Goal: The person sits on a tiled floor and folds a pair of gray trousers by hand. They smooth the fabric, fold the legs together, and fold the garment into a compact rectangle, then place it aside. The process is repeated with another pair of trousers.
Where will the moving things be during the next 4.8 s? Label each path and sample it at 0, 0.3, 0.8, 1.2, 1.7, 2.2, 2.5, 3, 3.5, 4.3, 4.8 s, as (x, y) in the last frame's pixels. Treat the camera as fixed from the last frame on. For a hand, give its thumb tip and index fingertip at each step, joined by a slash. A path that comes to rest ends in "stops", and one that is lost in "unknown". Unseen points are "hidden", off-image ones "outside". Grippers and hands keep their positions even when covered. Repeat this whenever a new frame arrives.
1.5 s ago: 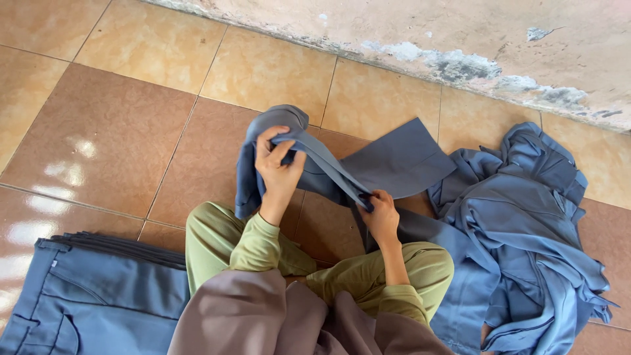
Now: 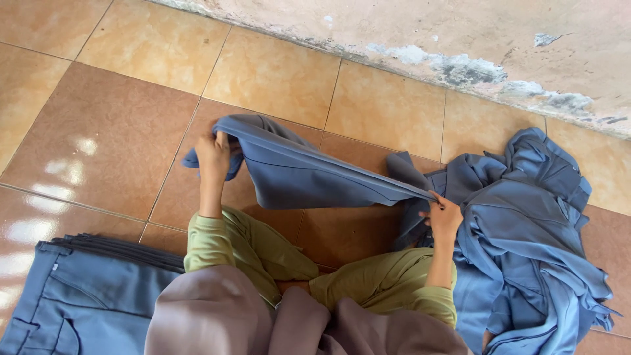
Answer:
gray-blue trousers: (311, 173) (336, 155) (321, 138) (302, 153) (297, 153) (275, 150) (276, 152) (276, 151) (275, 149) (276, 151) (298, 161)
left hand: (218, 131)/(223, 124) (255, 103)/(239, 91) (191, 154)/(187, 142) (294, 197)/(284, 163) (266, 181)/(261, 163) (245, 185)/(225, 163) (270, 195)/(276, 174) (260, 179)/(254, 163) (258, 182)/(260, 165) (268, 192)/(263, 166) (300, 214)/(304, 193)
right hand: (434, 202)/(430, 193) (482, 174)/(484, 157) (423, 205)/(423, 193) (383, 219)/(386, 208) (389, 224)/(392, 205) (386, 208)/(390, 201) (400, 208)/(396, 209) (379, 215)/(386, 214) (390, 216)/(399, 217) (407, 206)/(408, 208) (469, 188)/(473, 184)

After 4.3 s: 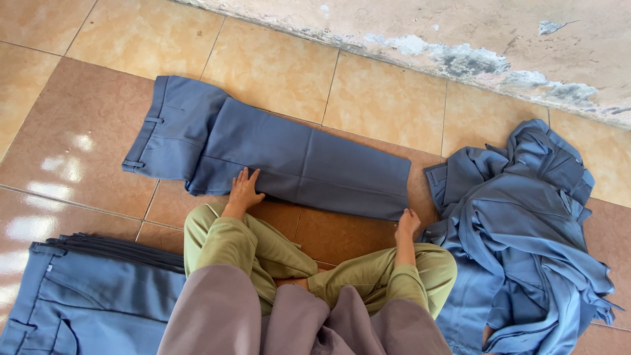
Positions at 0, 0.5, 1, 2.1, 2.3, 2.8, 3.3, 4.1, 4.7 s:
gray-blue trousers: (271, 153) (293, 163) (287, 160) (256, 151) (247, 151) (246, 153) (293, 162) (316, 164) (340, 174)
left hand: (264, 195)/(258, 169) (296, 218)/(300, 195) (316, 219)/(321, 200) (299, 172)/(296, 164) (264, 163)/(261, 156) (266, 187)/(250, 169) (280, 191)/(271, 169) (285, 190)/(270, 169) (288, 196)/(275, 172)
right hand: (406, 208)/(408, 210) (470, 190)/(474, 186) (399, 194)/(401, 189) (364, 205)/(373, 199) (354, 206)/(361, 204) (350, 212)/(359, 193) (404, 216)/(408, 209) (433, 195)/(432, 197) (387, 198)/(396, 190)

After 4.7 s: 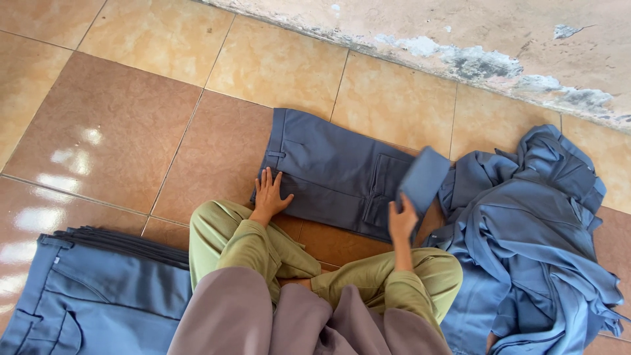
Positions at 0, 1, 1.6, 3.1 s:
gray-blue trousers: (345, 176) (341, 175) (329, 174) (319, 169)
left hand: (292, 197)/(280, 172) (263, 175)/(254, 172) (340, 207)/(335, 202) (299, 214)/(312, 201)
right hand: (393, 201)/(402, 193) (366, 214)/(375, 199) (336, 221)/(334, 219) (340, 218)/(346, 221)

